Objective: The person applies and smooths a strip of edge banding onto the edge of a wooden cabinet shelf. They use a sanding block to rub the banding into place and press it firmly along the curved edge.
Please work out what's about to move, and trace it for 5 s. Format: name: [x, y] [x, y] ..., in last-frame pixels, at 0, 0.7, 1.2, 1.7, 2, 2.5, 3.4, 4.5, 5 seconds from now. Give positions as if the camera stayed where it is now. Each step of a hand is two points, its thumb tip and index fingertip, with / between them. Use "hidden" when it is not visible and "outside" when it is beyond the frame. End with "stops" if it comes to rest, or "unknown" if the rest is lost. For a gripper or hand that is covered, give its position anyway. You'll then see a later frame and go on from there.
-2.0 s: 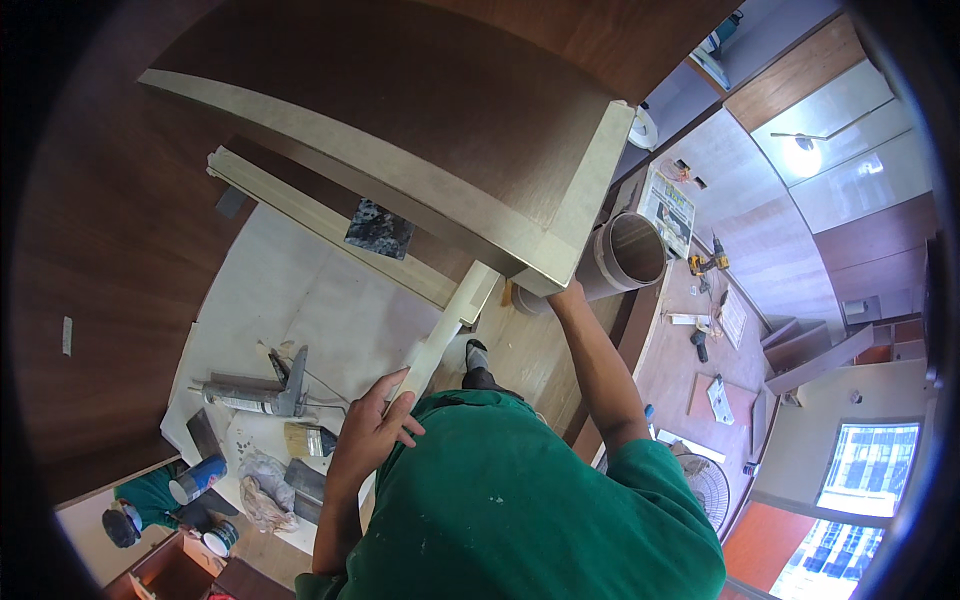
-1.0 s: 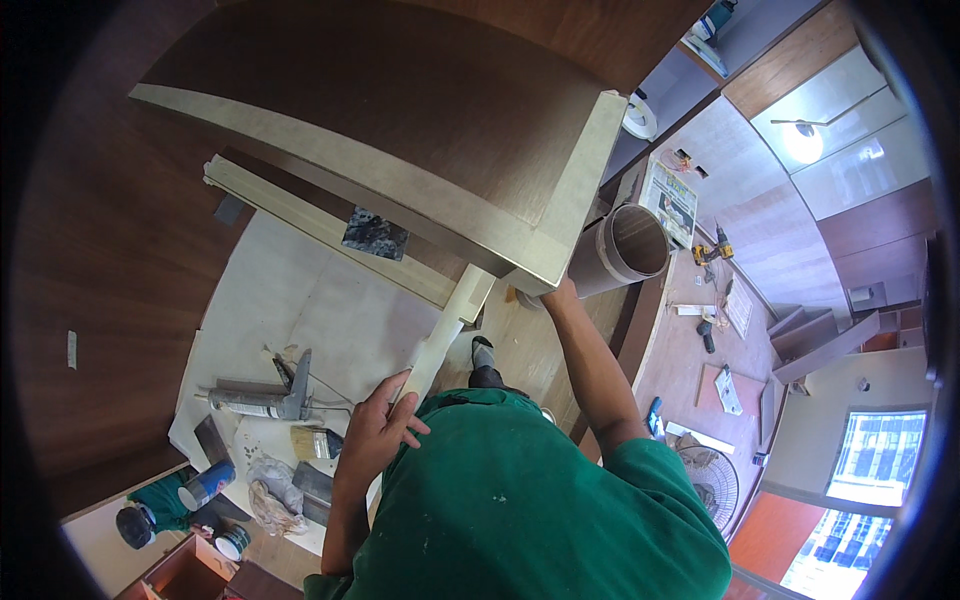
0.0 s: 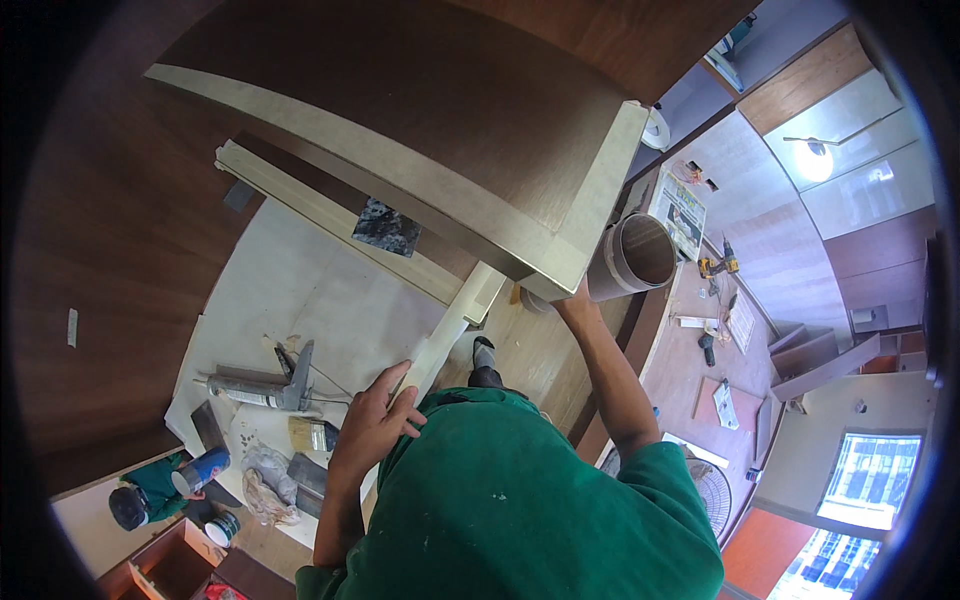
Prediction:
roll of cream masking tape: [393, 405] [400, 399] [391, 410] [401, 403] [401, 402] [409, 380] hidden [441, 439] [411, 464]
dark mottled scraper plate: [386, 228] [386, 228] [381, 225] [390, 223] [387, 213] [494, 272] [472, 284] [523, 321] [430, 384]
left hand: [416, 390]/[412, 368] [414, 391]/[412, 373] [413, 371]/[398, 357] [433, 355]/[407, 364] [432, 360]/[416, 348] [440, 319]/[419, 326] [451, 315]/[437, 316] [439, 398]/[428, 396] [373, 454]/[361, 449]
right hand: [531, 255]/[531, 241] [492, 334]/[473, 315] [391, 212]/[389, 189] [389, 193]/[382, 175] [432, 169]/[420, 166] [473, 250]/[459, 229] [456, 277]/[441, 245] [534, 322]/[518, 306] [439, 383]/[426, 367]

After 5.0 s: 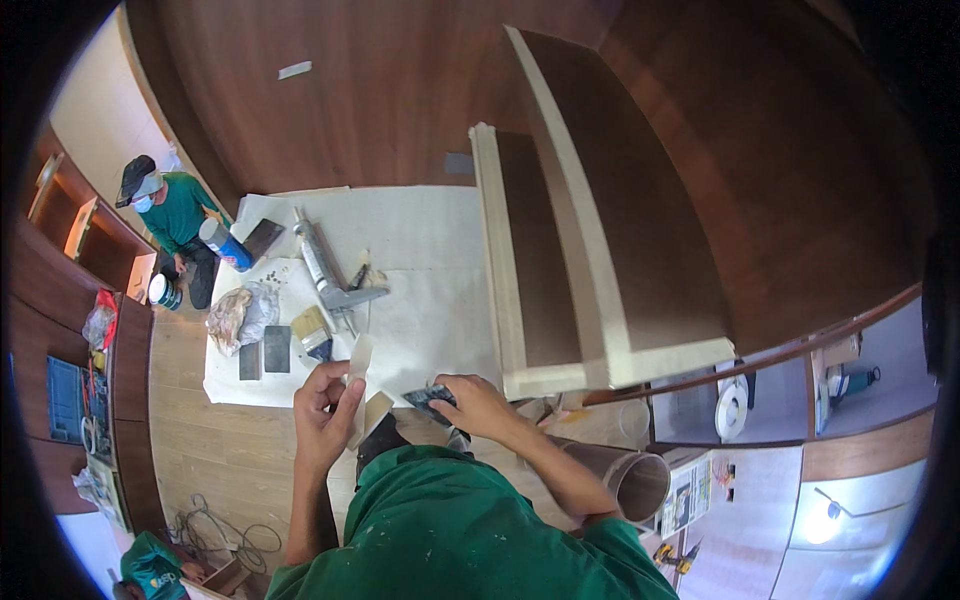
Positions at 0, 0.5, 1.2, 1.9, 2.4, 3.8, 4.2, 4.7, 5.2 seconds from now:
roll of cream masking tape: [369, 415] [309, 362] [373, 376] [501, 547] [548, 579] [556, 583] [582, 579] [574, 586] [568, 587]
dark mottled scraper plate: [429, 400] [416, 371] stops
left hand: [359, 380]/[355, 368] [317, 360]/[315, 340] [363, 353]/[374, 305] [479, 368]/[504, 308] [479, 220]/[481, 196] [493, 403]/[532, 364] [548, 382]/[622, 292] [522, 66]/[523, 49] [525, 50]/[514, 31]
right hand: [436, 406]/[440, 389] [420, 343]/[440, 332] [359, 395]/[375, 379] [490, 537]/[495, 532] [543, 586]/[528, 580] [553, 594]/[551, 580] [577, 591]/[567, 580] [570, 591]/[560, 584] outside/[549, 591]

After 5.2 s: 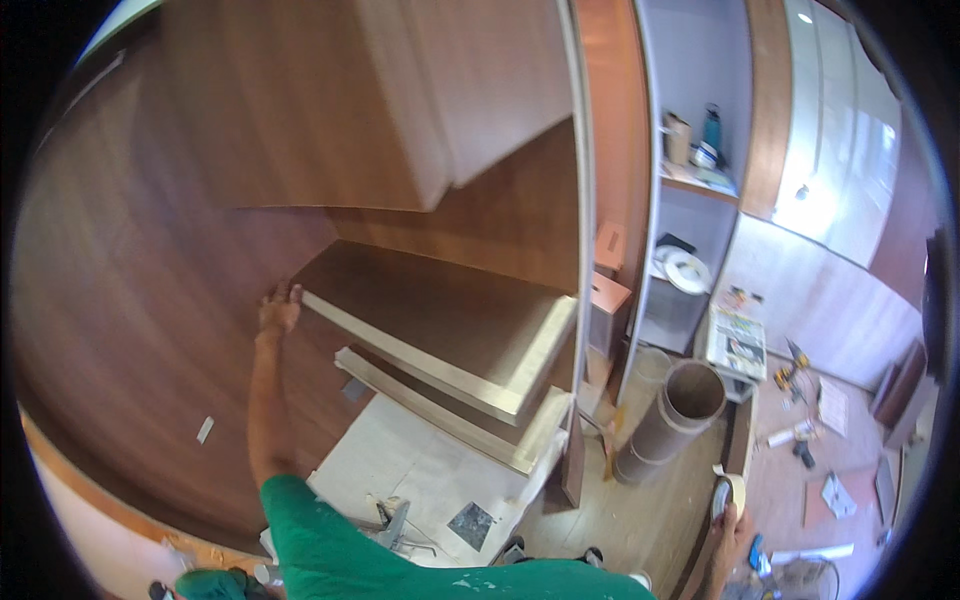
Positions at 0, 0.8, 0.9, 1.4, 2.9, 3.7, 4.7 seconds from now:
roll of cream masking tape: [727, 498] [722, 515] [724, 519] [732, 514] [712, 476] [661, 499] [556, 480]
left hand: [311, 285]/[293, 277] [556, 355]/[557, 300] [555, 341]/[555, 285] [494, 313]/[477, 268] [617, 492]/[616, 446] [571, 479]/[572, 468] [495, 461]/[500, 448]
right hand: [734, 509]/[723, 515] [724, 521]/[710, 529] [728, 522]/[714, 531] [738, 517]/[724, 523] [706, 500]/[706, 486] [666, 541]/[678, 520] [573, 523]/[580, 481]

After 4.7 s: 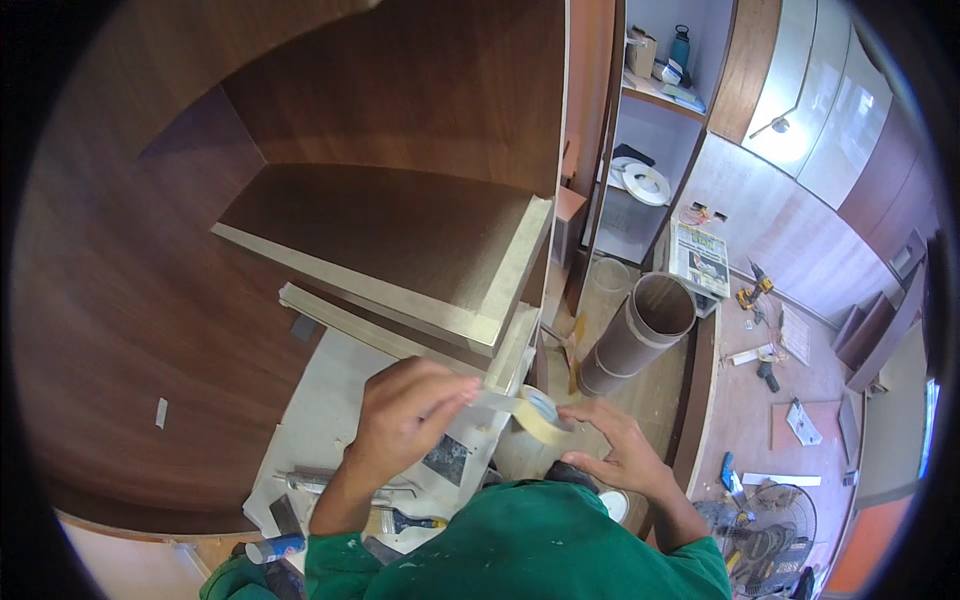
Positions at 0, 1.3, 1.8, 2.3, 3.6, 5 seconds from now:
roll of cream masking tape: [540, 415] [623, 404] [629, 394] [602, 409] hidden [406, 479]
left hand: [470, 402]/[474, 387] [494, 319]/[480, 271] [574, 213]/[535, 211] [584, 430]/[546, 373] [478, 440]/[462, 425] [393, 475]/[393, 484]
right hand: [562, 461]/[564, 412] [599, 399]/[605, 387] [605, 402]/[611, 390] [606, 380]/[609, 364] [595, 252]/[596, 248] [525, 221]/[527, 215]

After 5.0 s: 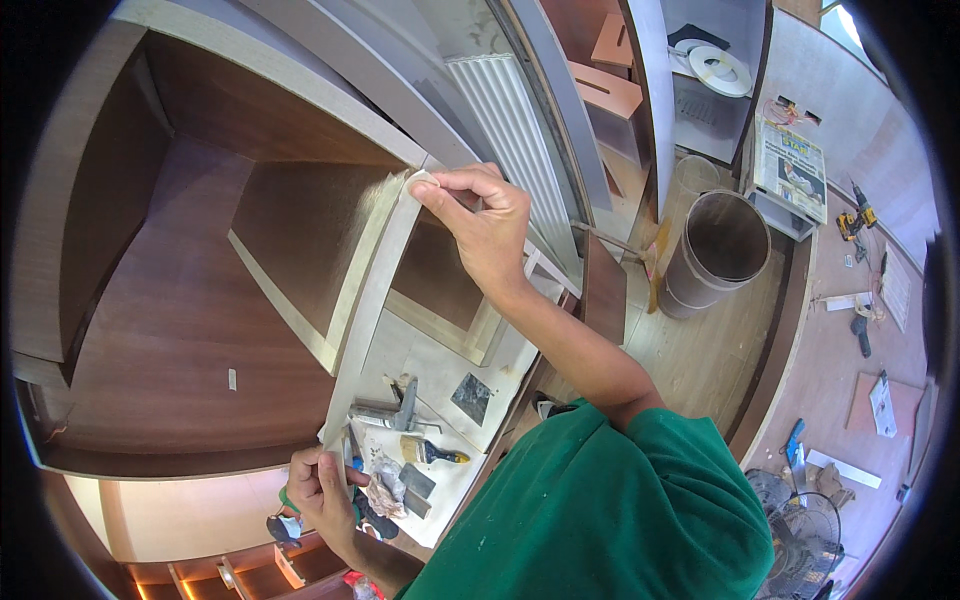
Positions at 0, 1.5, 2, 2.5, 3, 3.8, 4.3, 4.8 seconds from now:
roll of cream masking tape: [339, 454] [342, 454] [343, 453] [339, 455] [354, 492] [343, 479] [333, 479] [329, 471]
left hand: [321, 453]/[332, 456] [324, 453]/[333, 454] [322, 445]/[333, 450] [326, 444]/[336, 447] [343, 481]/[350, 474] [324, 463]/[337, 464] [319, 463]/[329, 461] [314, 454]/[324, 450]
right hand: [416, 192]/[421, 182] [414, 195]/[421, 188] [427, 166]/[456, 132] [427, 241]/[411, 194] [439, 243]/[407, 201] [448, 240]/[398, 207] [443, 248]/[396, 209] [437, 265]/[389, 231]

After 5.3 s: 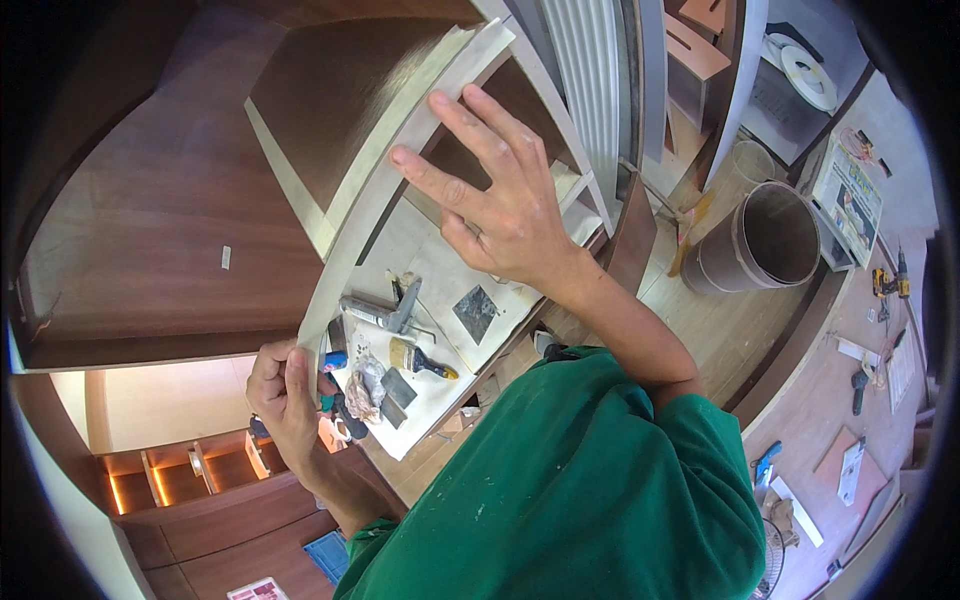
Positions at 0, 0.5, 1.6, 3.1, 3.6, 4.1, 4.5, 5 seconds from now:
roll of cream masking tape: [307, 369] [308, 370] [306, 356] [324, 280] [339, 299] [369, 327] [345, 360] [317, 372]
dark mottled scraper plate: [475, 312] [475, 312] [475, 312] [507, 308] [671, 336] [677, 301] [681, 257] [511, 211]
left hand: [290, 350]/[305, 348] [292, 349]/[307, 347] [292, 338]/[304, 336] [336, 273]/[356, 256] [358, 309]/[361, 276] [388, 311]/[388, 287] [359, 324]/[374, 281] [344, 295]/[343, 302]

